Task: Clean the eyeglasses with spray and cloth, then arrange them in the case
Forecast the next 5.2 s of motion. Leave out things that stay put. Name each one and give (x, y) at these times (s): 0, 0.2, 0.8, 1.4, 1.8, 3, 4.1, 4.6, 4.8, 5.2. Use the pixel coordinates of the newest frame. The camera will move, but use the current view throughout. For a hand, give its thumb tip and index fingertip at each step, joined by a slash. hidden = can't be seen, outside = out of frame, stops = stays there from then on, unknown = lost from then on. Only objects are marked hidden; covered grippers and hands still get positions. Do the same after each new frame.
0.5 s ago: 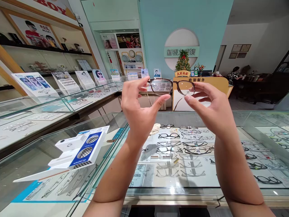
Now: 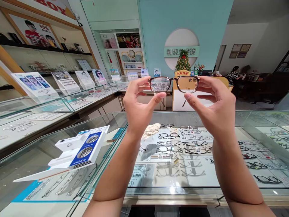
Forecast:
left hand: (166, 94)/(151, 78) (168, 97)/(152, 77) (165, 96)/(144, 73) (169, 99)/(145, 74) (169, 98)/(147, 74) (170, 101)/(148, 77) (172, 100)/(151, 79) (174, 97)/(153, 82) (174, 98)/(152, 80) (170, 95)/(153, 80)
right hand: (186, 95)/(194, 78) (185, 95)/(194, 77) (187, 95)/(190, 75) (203, 84)/(193, 80) (206, 83)/(196, 85) (203, 82)/(200, 83) (201, 81)/(199, 81) (197, 81)/(195, 86) stops

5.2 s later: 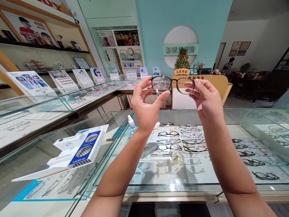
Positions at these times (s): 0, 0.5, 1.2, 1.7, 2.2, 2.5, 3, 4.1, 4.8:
brown-framed eyeglasses: (173, 84) (172, 84) (172, 79) (175, 85) (172, 93) (163, 104) (170, 125) (168, 132) (168, 132)
black round-framed eyeglasses: (166, 124) (166, 124) (166, 124) (166, 124) (166, 124) (166, 124) (166, 124) (166, 126) (166, 93)
cream cleaning cloth: (156, 126) (156, 126) (156, 126) (156, 126) (156, 126) (156, 126) (147, 128) stops
left hand: (169, 93)/(151, 77) (166, 91)/(149, 79) (156, 82)/(158, 85) (165, 88)/(173, 97) (169, 90)/(176, 107) (161, 120)/(158, 122) (154, 126)/(150, 127) (165, 123)/(165, 125) (170, 92)/(168, 95)
right hand: (194, 79)/(194, 84) (191, 80)/(191, 87) (189, 84)/(186, 86) (175, 96)/(175, 97) (175, 95)/(175, 96) (167, 107)/(171, 109) (172, 126)/(171, 127) (170, 123)/(175, 126) (171, 98)/(176, 101)

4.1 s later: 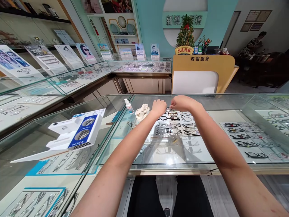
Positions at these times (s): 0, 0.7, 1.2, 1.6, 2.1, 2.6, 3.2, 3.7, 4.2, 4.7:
black round-framed eyeglasses: (167, 110) (171, 59) (180, 58) (181, 58) (177, 64) (178, 65) (171, 58) (172, 54) hidden (182, 109)
left hand: (164, 108)/(164, 109) (172, 67)/(170, 73) (176, 70)/(172, 75) (178, 75)/(173, 74) (174, 75)/(172, 76) (177, 77)/(172, 78) (172, 68)/(168, 70) (176, 70)/(167, 69) (181, 86)/(164, 79) (133, 100)/(123, 94)
right hand: (170, 107)/(175, 111) (174, 75)/(180, 80) (177, 75)/(179, 78) (178, 71)/(181, 78) (201, 56)/(201, 64) (188, 65)/(203, 48) (191, 78)/(189, 55) (175, 71)/(170, 71) (174, 80)/(171, 86) (177, 100)/(177, 101)

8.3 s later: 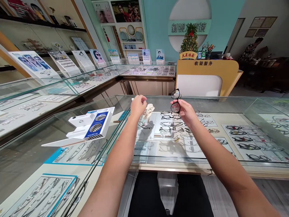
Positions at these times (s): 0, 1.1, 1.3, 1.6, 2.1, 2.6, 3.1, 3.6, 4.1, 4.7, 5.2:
black round-framed eyeglasses: (176, 101) (170, 103) (168, 105) (166, 106) (166, 107) (177, 100) stops
cream cleaning cloth: (149, 110) (154, 111) (156, 114) (159, 117) (157, 116) (171, 119) (173, 122) (173, 118) (173, 118) (175, 121) (172, 119)
left hand: (144, 102)/(144, 100) (152, 91)/(150, 95) (160, 95)/(158, 98) (161, 98)/(159, 100) (158, 94)/(155, 101) (157, 98)/(157, 102) (177, 110)/(175, 110) (177, 115)/(175, 104) (182, 116)/(177, 105) (178, 107)/(175, 112) (180, 113)/(175, 113)
right hand: (178, 99)/(174, 102) (172, 103)/(168, 103) (169, 105)/(164, 105) (167, 107)/(163, 107) (166, 107)/(163, 108) (177, 102)/(171, 104) (175, 103)/(172, 108) (175, 102)/(172, 105) (177, 100)/(173, 103) stops

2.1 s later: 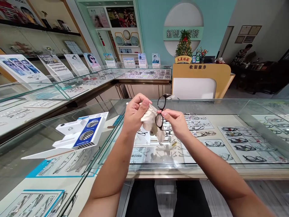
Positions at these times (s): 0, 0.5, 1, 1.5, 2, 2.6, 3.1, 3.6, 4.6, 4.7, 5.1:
black round-framed eyeglasses: (161, 112) (171, 104) stops
cream cleaning cloth: (152, 121) (166, 124) (169, 127) (168, 123) (169, 123) (171, 125) (168, 124) (168, 122) (167, 121) (168, 122) (165, 120)
left hand: (151, 99)/(149, 106) (150, 104)/(151, 107) (172, 115)/(171, 115) (172, 119)/(170, 108) (177, 121)/(172, 109) (173, 111)/(171, 116) (176, 117)/(170, 117) (176, 115)/(172, 110) (168, 106)/(169, 110) (170, 107)/(170, 113) (172, 109)/(170, 109)
right hand: (161, 113)/(158, 113) (172, 107)/(166, 108) (170, 108)/(167, 113) (170, 107)/(167, 110) (172, 105)/(168, 107) (172, 105)/(167, 108) (172, 105)/(168, 108) (172, 104)/(167, 106) (171, 107)/(168, 116) (172, 106)/(169, 112) (170, 105)/(164, 109)

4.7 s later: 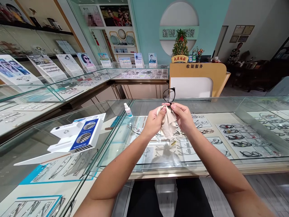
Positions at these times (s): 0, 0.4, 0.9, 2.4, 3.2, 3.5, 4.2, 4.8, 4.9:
black round-framed eyeglasses: (168, 104) (169, 104) (169, 104) (166, 116) (168, 110) (172, 107) (170, 108) (176, 100) (176, 100)
cream cleaning cloth: (167, 121) (164, 119) (165, 118) (160, 117) (158, 112) (156, 109) (168, 113) (151, 102) (145, 102)
left hand: (169, 106)/(169, 112) (171, 108)/(169, 108) (173, 109)/(170, 109) (163, 103)/(160, 110) (152, 97)/(155, 104) (147, 93)/(152, 98) (170, 110)/(171, 99) (140, 94)/(142, 94) (139, 94)/(141, 93)
right hand: (171, 105)/(168, 111) (169, 104)/(163, 108) (170, 103)/(164, 105) (164, 116)/(164, 121) (169, 109)/(165, 114) (174, 103)/(170, 108) (167, 111)/(166, 114) (176, 98)/(173, 103) (177, 98)/(173, 102)

